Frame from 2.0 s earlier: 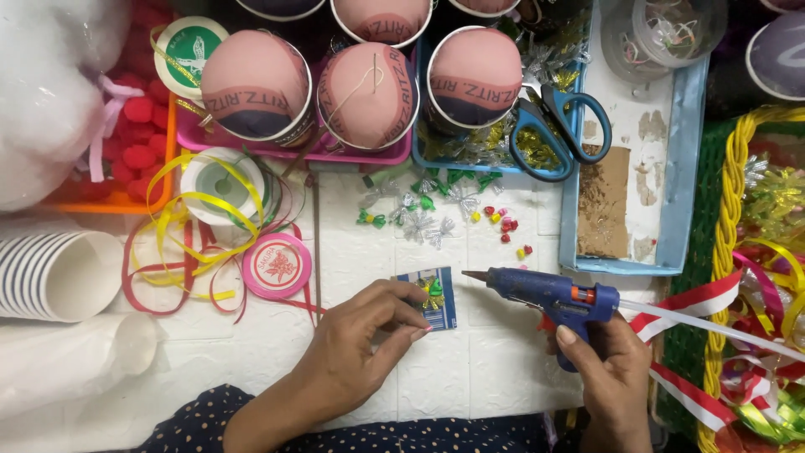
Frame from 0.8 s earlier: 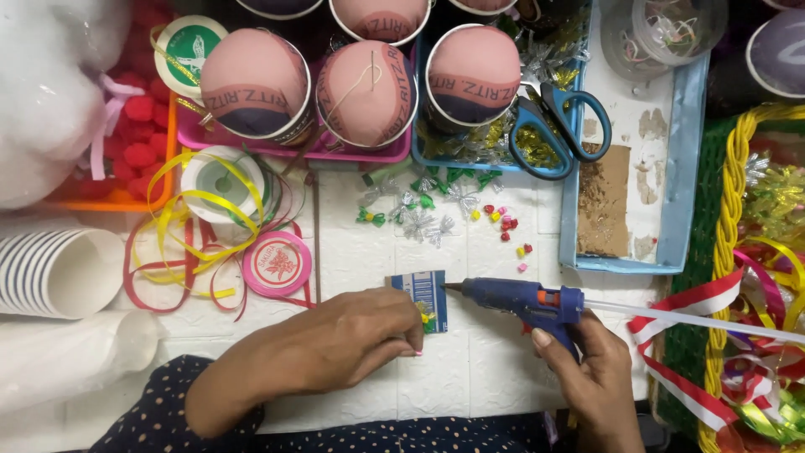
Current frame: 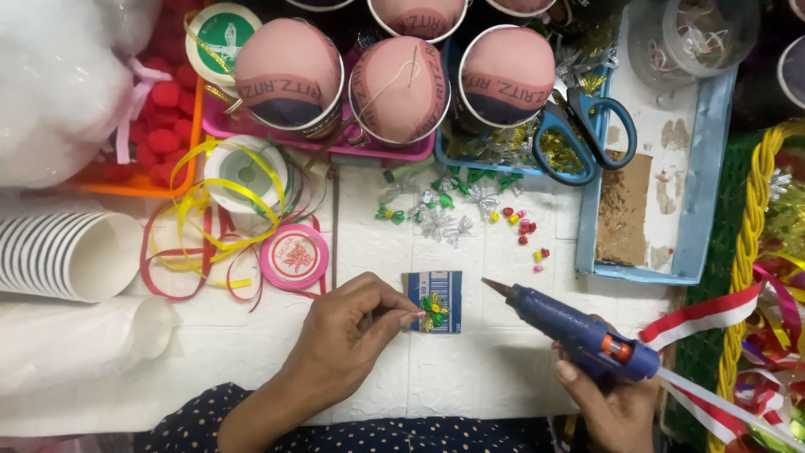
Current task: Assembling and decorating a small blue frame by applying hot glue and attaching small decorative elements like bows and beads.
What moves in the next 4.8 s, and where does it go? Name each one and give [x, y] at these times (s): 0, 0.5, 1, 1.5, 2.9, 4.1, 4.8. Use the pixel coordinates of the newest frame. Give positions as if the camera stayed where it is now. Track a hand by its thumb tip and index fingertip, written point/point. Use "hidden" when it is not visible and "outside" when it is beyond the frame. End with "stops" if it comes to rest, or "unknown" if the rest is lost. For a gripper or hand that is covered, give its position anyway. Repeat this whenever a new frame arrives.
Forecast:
blue hot glue gun: [581, 335] [531, 369] [537, 365] [535, 359] [535, 354] stops
right hand: [561, 366]/[585, 320] [515, 385]/[515, 376] [528, 392]/[542, 348] [525, 381]/[530, 345] [527, 377]/[539, 337] [524, 376]/[533, 338] [523, 374]/[527, 338]

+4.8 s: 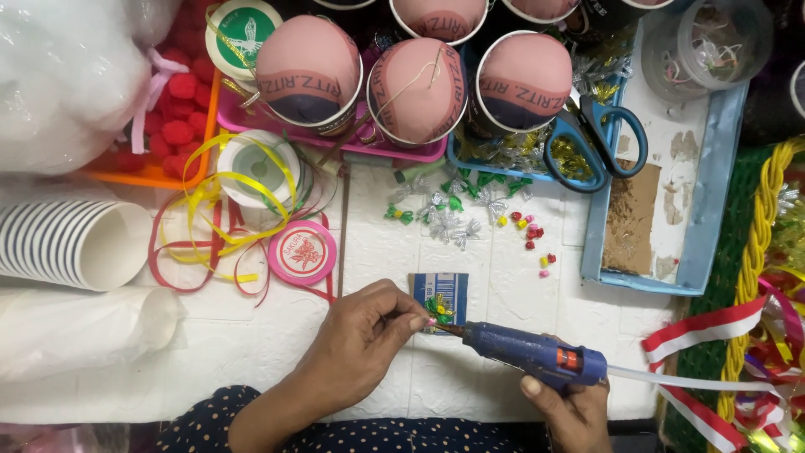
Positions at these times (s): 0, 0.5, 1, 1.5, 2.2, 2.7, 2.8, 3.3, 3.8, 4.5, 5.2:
blue hot glue gun: [536, 355] [562, 348] [579, 345] [591, 346] [591, 348] [588, 347] [586, 347] [580, 350] [559, 353] [569, 351] [653, 349]
left hand: [420, 318]/[426, 325] [416, 317]/[423, 323] [425, 319]/[422, 321] [424, 310]/[415, 318] [425, 312]/[418, 318] [421, 309]/[415, 316] [422, 309]/[414, 314] [429, 313]/[420, 315] [434, 316]/[433, 309] [432, 313]/[441, 307] [437, 307]/[436, 299]
right hand: [526, 378]/[530, 342] [548, 369]/[544, 351] [564, 365]/[557, 354] [575, 366]/[572, 348] [575, 368]/[573, 350] [574, 369]/[571, 351] [572, 369]/[568, 354] [566, 372]/[563, 355] [549, 376]/[544, 363] [556, 373]/[550, 359] [631, 368]/[636, 351]

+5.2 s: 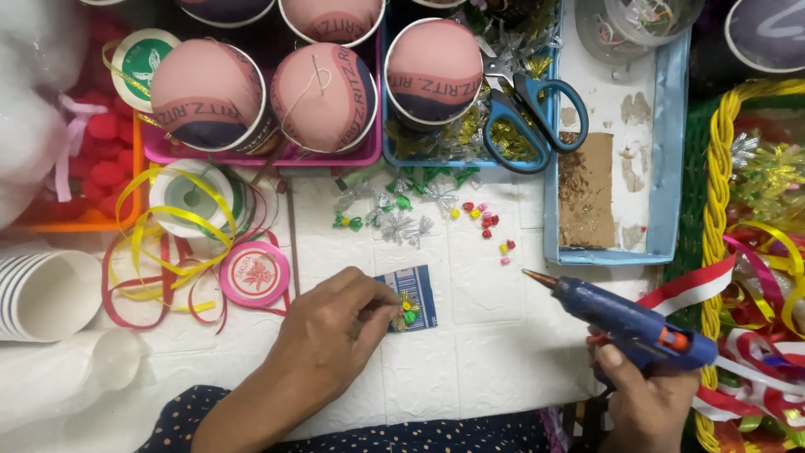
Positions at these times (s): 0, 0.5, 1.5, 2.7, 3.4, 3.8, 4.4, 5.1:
blue hot glue gun: [626, 323] [679, 285] [770, 262] [569, 318] [522, 333] [515, 336] [515, 336] [556, 324]
small red flower bead: hidden hidden hidden [402, 297] [397, 290] [400, 295] [400, 293] [378, 264]
left hand: [392, 310]/[391, 303] [392, 278]/[378, 274] [465, 217]/[463, 236] [393, 292]/[401, 282] [390, 290]/[392, 279] [391, 297]/[393, 288] [390, 296]/[397, 283] [374, 271]/[373, 256]
right hand: [605, 346]/[612, 327] [653, 313]/[662, 288] [724, 293]/[744, 277] [551, 346]/[575, 303] [503, 351]/[520, 356] [493, 351]/[507, 360] [497, 353]/[509, 355] [543, 345]/[567, 311]

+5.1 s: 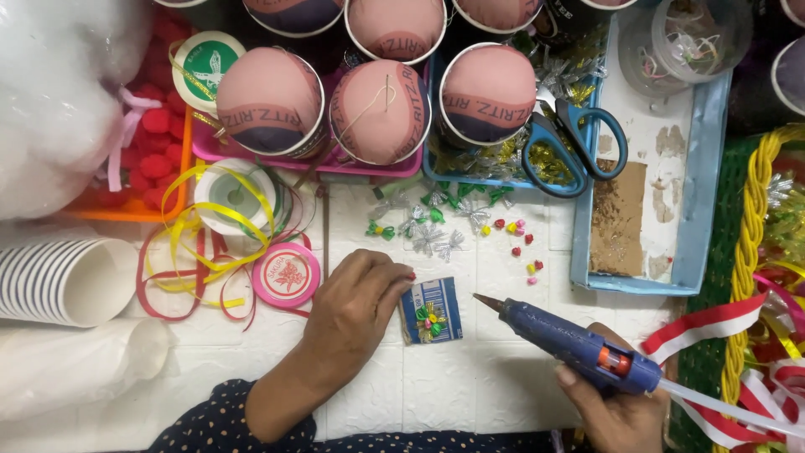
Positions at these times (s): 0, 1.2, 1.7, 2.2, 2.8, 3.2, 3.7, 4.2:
blue hot glue gun: [577, 347] [562, 343] [559, 344] [542, 351] [521, 364] [555, 352] [540, 335] [540, 334]
small red flower bead: [411, 276] [411, 271] [410, 269] [424, 353] [427, 328] [424, 328] [454, 356] [446, 367]
left hand: [406, 282]/[407, 267] [405, 275]/[398, 273] [404, 271]/[398, 271] [416, 356]/[419, 350] [418, 334]/[423, 329] [416, 335]/[420, 328] [441, 356]/[443, 351] [434, 364]/[436, 362]
right hand: [564, 367]/[588, 335] [548, 366]/[562, 339] [547, 371]/[565, 333] [535, 375]/[540, 352] [516, 389]/[523, 361] [541, 375]/[547, 354] [532, 359]/[532, 347] [531, 358]/[531, 345]

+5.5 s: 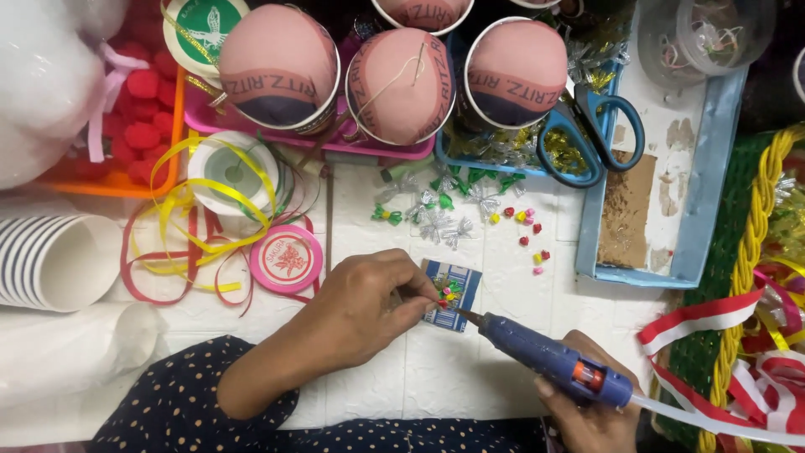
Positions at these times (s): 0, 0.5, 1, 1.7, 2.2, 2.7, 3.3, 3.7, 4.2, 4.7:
blue hot glue gun: [553, 360] [550, 356] [549, 349] [550, 342] [552, 345] [661, 309] [681, 249] [670, 260] stops
small red flower bead: [443, 303] [440, 305] [440, 304] [441, 304] [443, 302] [437, 304] [429, 297] stops
left hand: [428, 303]/[432, 300] [425, 303]/[432, 305] [427, 303]/[433, 303] [425, 304]/[431, 304] [427, 301]/[433, 301] [417, 303]/[426, 302] [413, 299]/[415, 299] [420, 295]/[415, 304] [413, 288]/[409, 306] [423, 282]/[411, 300]
right hand: [533, 375]/[541, 375] [533, 375]/[554, 345] [537, 368]/[546, 342] [539, 363]/[555, 329] [539, 365]/[558, 328] [630, 333]/[636, 313] [687, 288]/[685, 289] [717, 336]/[743, 314] [643, 351]/[654, 318] [501, 336]/[500, 307]

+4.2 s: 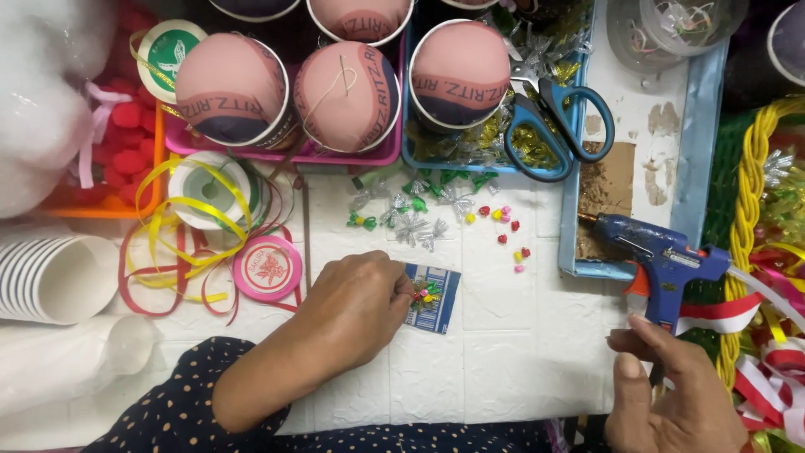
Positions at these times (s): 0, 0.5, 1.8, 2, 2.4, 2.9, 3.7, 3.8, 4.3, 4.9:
left hand: [397, 293]/[394, 312] [406, 287]/[396, 306] [412, 282]/[387, 305] [417, 282]/[397, 306] [406, 300]/[409, 294] [413, 302]/[411, 295] [418, 298]/[412, 297] [417, 298]/[411, 297] [418, 298]/[412, 298] [347, 239]/[348, 218]
right hand: [628, 350]/[642, 315] [482, 339]/[479, 309] [442, 330]/[437, 295] [441, 331]/[439, 296] [447, 322]/[441, 290] [445, 298]/[438, 290] [445, 294]/[433, 292] [444, 294]/[433, 292] [441, 296]/[433, 290] [507, 294]/[493, 286]

